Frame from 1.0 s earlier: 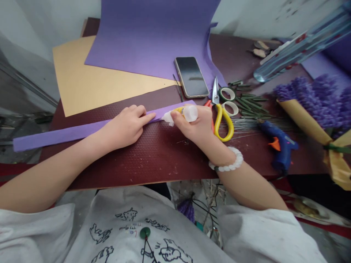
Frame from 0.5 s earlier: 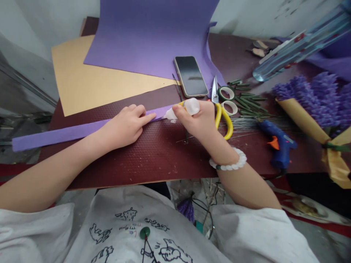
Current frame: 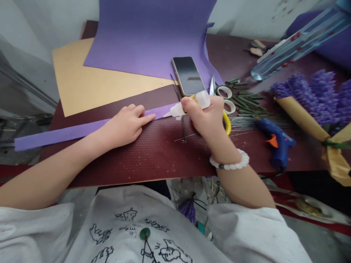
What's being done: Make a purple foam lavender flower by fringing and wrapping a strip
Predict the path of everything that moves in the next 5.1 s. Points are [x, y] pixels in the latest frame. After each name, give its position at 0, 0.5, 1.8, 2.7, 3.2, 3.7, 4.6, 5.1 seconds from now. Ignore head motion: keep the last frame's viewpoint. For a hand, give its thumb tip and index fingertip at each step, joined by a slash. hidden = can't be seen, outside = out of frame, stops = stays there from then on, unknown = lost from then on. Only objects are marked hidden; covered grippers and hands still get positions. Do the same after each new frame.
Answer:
long purple foam strip: [103, 126] [105, 123] [180, 107] [175, 107] [173, 109] [110, 120] [130, 120] [125, 118]
small white glue bottle with yellow label: [189, 105] [201, 96] [245, 69] [215, 84] [204, 97] [212, 74] [165, 87] [168, 93]
left hand: [143, 123]/[154, 117] [156, 127]/[161, 115] [170, 107]/[183, 106] [168, 117]/[165, 114] [168, 113]/[168, 115] [159, 118]/[169, 118] [126, 129]/[127, 117] [117, 121]/[123, 122]
right hand: [180, 100]/[194, 114] [199, 85]/[209, 104] [275, 45]/[241, 79] [217, 77]/[222, 78] [197, 95]/[212, 86] [212, 74]/[217, 72] [158, 103]/[163, 94] [169, 109]/[176, 94]

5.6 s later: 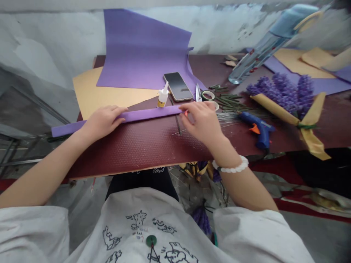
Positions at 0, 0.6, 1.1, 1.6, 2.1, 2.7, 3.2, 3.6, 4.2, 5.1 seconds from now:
long purple foam strip: [127, 117] [120, 119] stops
white tape roll: [214, 106] [214, 106] [144, 136] [119, 146] [103, 148] [88, 141] [82, 153] [102, 155] [172, 145] [227, 120]
left hand: [123, 118]/[126, 111] [102, 126]/[111, 119] [99, 146]/[101, 131] [63, 155]/[56, 144] [47, 160]/[38, 152] [33, 166]/[26, 162] [63, 157]/[65, 151] [66, 157]/[66, 150] [60, 150]/[61, 143] [149, 180]/[146, 159]
right hand: [183, 114]/[178, 110] [213, 113]/[214, 114] [155, 141]/[148, 144] [126, 154]/[119, 157] [112, 154]/[106, 159] [99, 145]/[96, 147] [90, 158]/[86, 162] [112, 158]/[104, 163] [182, 151]/[173, 157] [231, 129]/[228, 128]

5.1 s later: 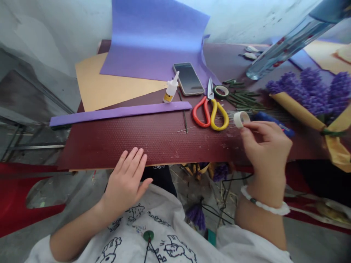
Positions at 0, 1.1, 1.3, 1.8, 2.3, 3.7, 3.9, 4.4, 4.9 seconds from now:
long purple foam strip: [124, 112] [124, 112] [124, 112] [124, 112] [124, 112] [124, 112] [124, 111] [122, 112] [151, 126]
white tape roll: [241, 119] [191, 148] [177, 141] [243, 127] [237, 125] stops
left hand: [150, 177]/[147, 155] [151, 167]/[153, 154] [153, 164]/[149, 145] [186, 177]/[178, 151] [166, 173]/[158, 149] [164, 170]/[151, 142] [195, 192]/[189, 161] [167, 178]/[157, 151] [153, 174]/[159, 171]
right hand: [244, 130]/[240, 127] [194, 157]/[182, 153] [186, 155]/[174, 153] [242, 134]/[237, 133] [231, 136]/[237, 120] [151, 114]/[141, 105] [149, 115]/[141, 109] [146, 114]/[134, 106] [166, 124]/[161, 126]

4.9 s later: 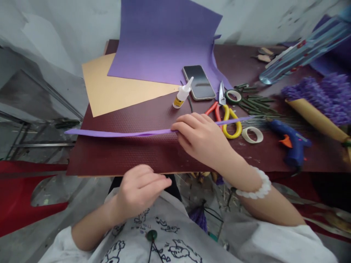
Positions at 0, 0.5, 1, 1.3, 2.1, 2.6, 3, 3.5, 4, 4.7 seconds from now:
long purple foam strip: [162, 132] [158, 143] stops
left hand: [164, 184]/[171, 181] [154, 161]/[154, 144] [157, 171]/[156, 152] [129, 174]/[151, 156] [121, 158]/[159, 155] [129, 167]/[167, 166] [146, 176]/[161, 166] [141, 169]/[146, 178] [168, 169]/[168, 151] [185, 170]/[179, 148]
right hand: [177, 131]/[172, 132] [176, 160]/[166, 145] [167, 163]/[160, 147] [182, 158]/[180, 141] [178, 161]/[173, 158] [168, 166]/[165, 167] [207, 165]/[200, 173] [228, 182]/[228, 181] [189, 167]/[188, 155] [193, 162]/[185, 149]

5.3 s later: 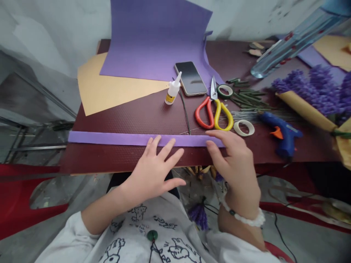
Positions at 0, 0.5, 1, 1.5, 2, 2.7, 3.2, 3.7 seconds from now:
long purple foam strip: [147, 139] [151, 140] [132, 85] [122, 103] [121, 98] [131, 103] [139, 107] [134, 92]
left hand: [184, 182]/[180, 150] [103, 135]/[105, 130] [110, 144]/[108, 116] [120, 135]/[128, 123] [135, 121]/[136, 121] [126, 117]/[139, 108] [127, 130]/[142, 118] [140, 120]/[142, 115]
right hand: [207, 144]/[204, 134] [176, 140]/[167, 136] outside/[171, 13] [155, 125]/[138, 117] [166, 130]/[164, 107] [160, 132]/[158, 126] [151, 143]/[152, 140] [146, 128]/[144, 117]

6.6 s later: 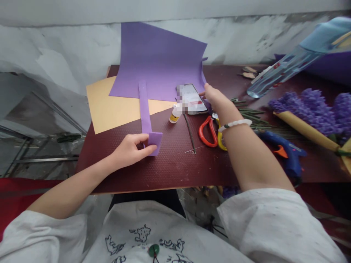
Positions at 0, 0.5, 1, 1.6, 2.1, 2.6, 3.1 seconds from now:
scissors with red and yellow handles: [213, 126] [213, 126] [216, 125] [241, 93] [249, 82] [234, 94] [228, 95]

